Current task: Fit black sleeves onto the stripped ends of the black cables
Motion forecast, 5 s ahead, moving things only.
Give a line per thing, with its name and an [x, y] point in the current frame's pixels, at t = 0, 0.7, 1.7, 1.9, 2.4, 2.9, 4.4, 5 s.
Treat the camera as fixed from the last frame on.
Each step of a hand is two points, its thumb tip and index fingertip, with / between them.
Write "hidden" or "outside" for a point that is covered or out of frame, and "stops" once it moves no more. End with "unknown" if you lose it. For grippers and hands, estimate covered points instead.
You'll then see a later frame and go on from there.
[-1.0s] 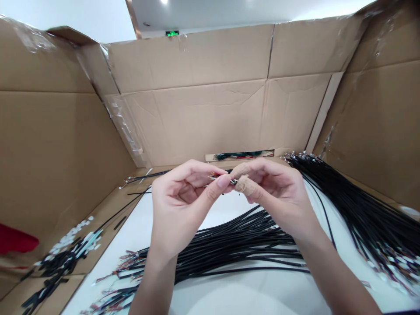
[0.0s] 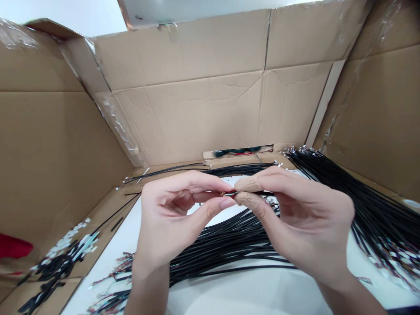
black cable with stripped ends: [261, 193] [267, 195] [276, 196] [272, 188] [306, 168] [306, 169] [281, 181] [278, 189]
left hand: [233, 200]/[237, 191] [236, 200]/[245, 199] [243, 195]/[245, 186] [245, 200]/[255, 195] [223, 179]/[221, 177] [224, 177]/[221, 172] [243, 186]/[249, 155] [244, 185]/[228, 143]
right hand: [240, 199]/[236, 199] [248, 201]/[243, 198] [254, 202]/[247, 198] [258, 192]/[252, 193] [287, 164]/[289, 170] [286, 166]/[286, 167] [266, 180]/[264, 190] [266, 188]/[249, 197]

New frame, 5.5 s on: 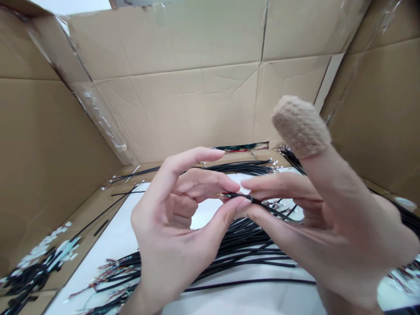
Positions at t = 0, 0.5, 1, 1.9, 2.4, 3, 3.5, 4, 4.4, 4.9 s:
black cable with stripped ends: [272, 211] [260, 199] [268, 198] [283, 186] [267, 176] [265, 185] [297, 187] [290, 193] [284, 195] [257, 201]
short black sleeve: hidden hidden hidden hidden hidden [239, 173] [257, 200] [243, 199] [240, 199] [250, 205]
left hand: [249, 199]/[231, 156] [235, 187]/[222, 162] [228, 183]/[219, 165] [216, 163]/[212, 161] unknown
right hand: [248, 201]/[273, 120] [242, 197]/[246, 150] [241, 190]/[235, 195] [254, 182]/[247, 187] [263, 171]/[270, 177] [259, 194]/[270, 201] [268, 191]/[267, 202] [269, 197]/[266, 208] [264, 202]/[260, 209] [261, 201]/[259, 214]

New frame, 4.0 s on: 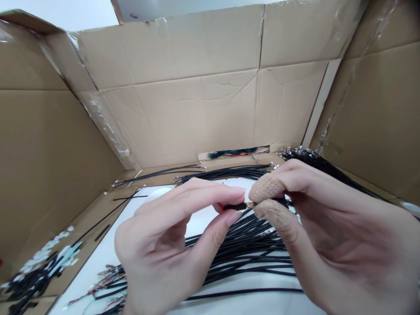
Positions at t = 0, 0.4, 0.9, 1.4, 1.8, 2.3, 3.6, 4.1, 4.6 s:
black cable with stripped ends: [281, 201] [276, 203] [250, 208] [248, 211] [249, 205] [275, 206] [251, 216] [232, 193] [230, 179]
short black sleeve: hidden hidden hidden hidden hidden hidden [243, 210] [189, 190] hidden
short black sleeve: [235, 207] [232, 207] [241, 212] [240, 210] [240, 209] [237, 205] [218, 193] [158, 180] [157, 185]
left hand: [232, 210]/[252, 196] [231, 211]/[252, 195] [230, 213]/[253, 194] [225, 213]/[252, 179] [234, 208]/[237, 171] [237, 204]/[222, 172] [239, 199]/[223, 170] [185, 181]/[153, 150] [190, 179]/[160, 165]
right hand: [262, 204]/[256, 216] [258, 210]/[251, 217] [255, 208]/[251, 222] [249, 204]/[250, 224] [252, 203]/[253, 219] [260, 200]/[252, 211] unknown

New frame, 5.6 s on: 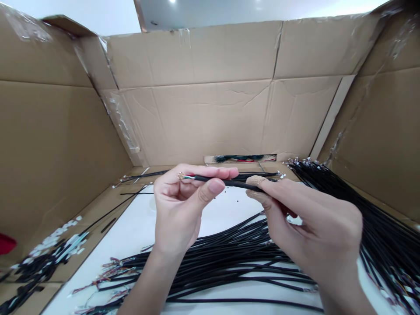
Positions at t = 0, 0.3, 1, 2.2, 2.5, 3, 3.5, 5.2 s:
black cable with stripped ends: [253, 187] [258, 188] [258, 194] [254, 202] [256, 191] [308, 130] hidden hidden
short black sleeve: [203, 179] [210, 181] [213, 184] [206, 171] [155, 153] hidden hidden hidden
left hand: [224, 181]/[221, 176] [213, 179]/[230, 173] [223, 180]/[243, 171] [217, 167]/[242, 168] [168, 145]/[188, 148] [189, 151]/[192, 137] [134, 155]/[125, 127] unknown
right hand: [264, 190]/[253, 188] [264, 187]/[256, 187] [260, 196]/[251, 201] [246, 206]/[240, 209] [260, 199]/[251, 200] [305, 140]/[299, 143] unknown

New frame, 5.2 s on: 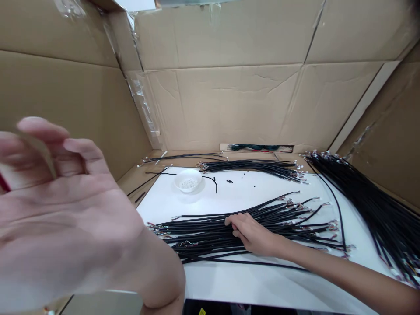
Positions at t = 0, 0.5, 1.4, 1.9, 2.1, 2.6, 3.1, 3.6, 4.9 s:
black cable with stripped ends: [241, 227] [273, 160] [300, 161] [302, 158] [290, 164] [295, 176] [325, 182] [332, 182] [330, 182]
right hand: [228, 239]/[225, 228] [272, 159]/[268, 157] [301, 166]/[293, 165] [298, 159]/[290, 156] [288, 170]/[276, 166] [292, 174]/[290, 184] [293, 187]/[297, 190] [295, 181]/[288, 186] [299, 187]/[304, 194]

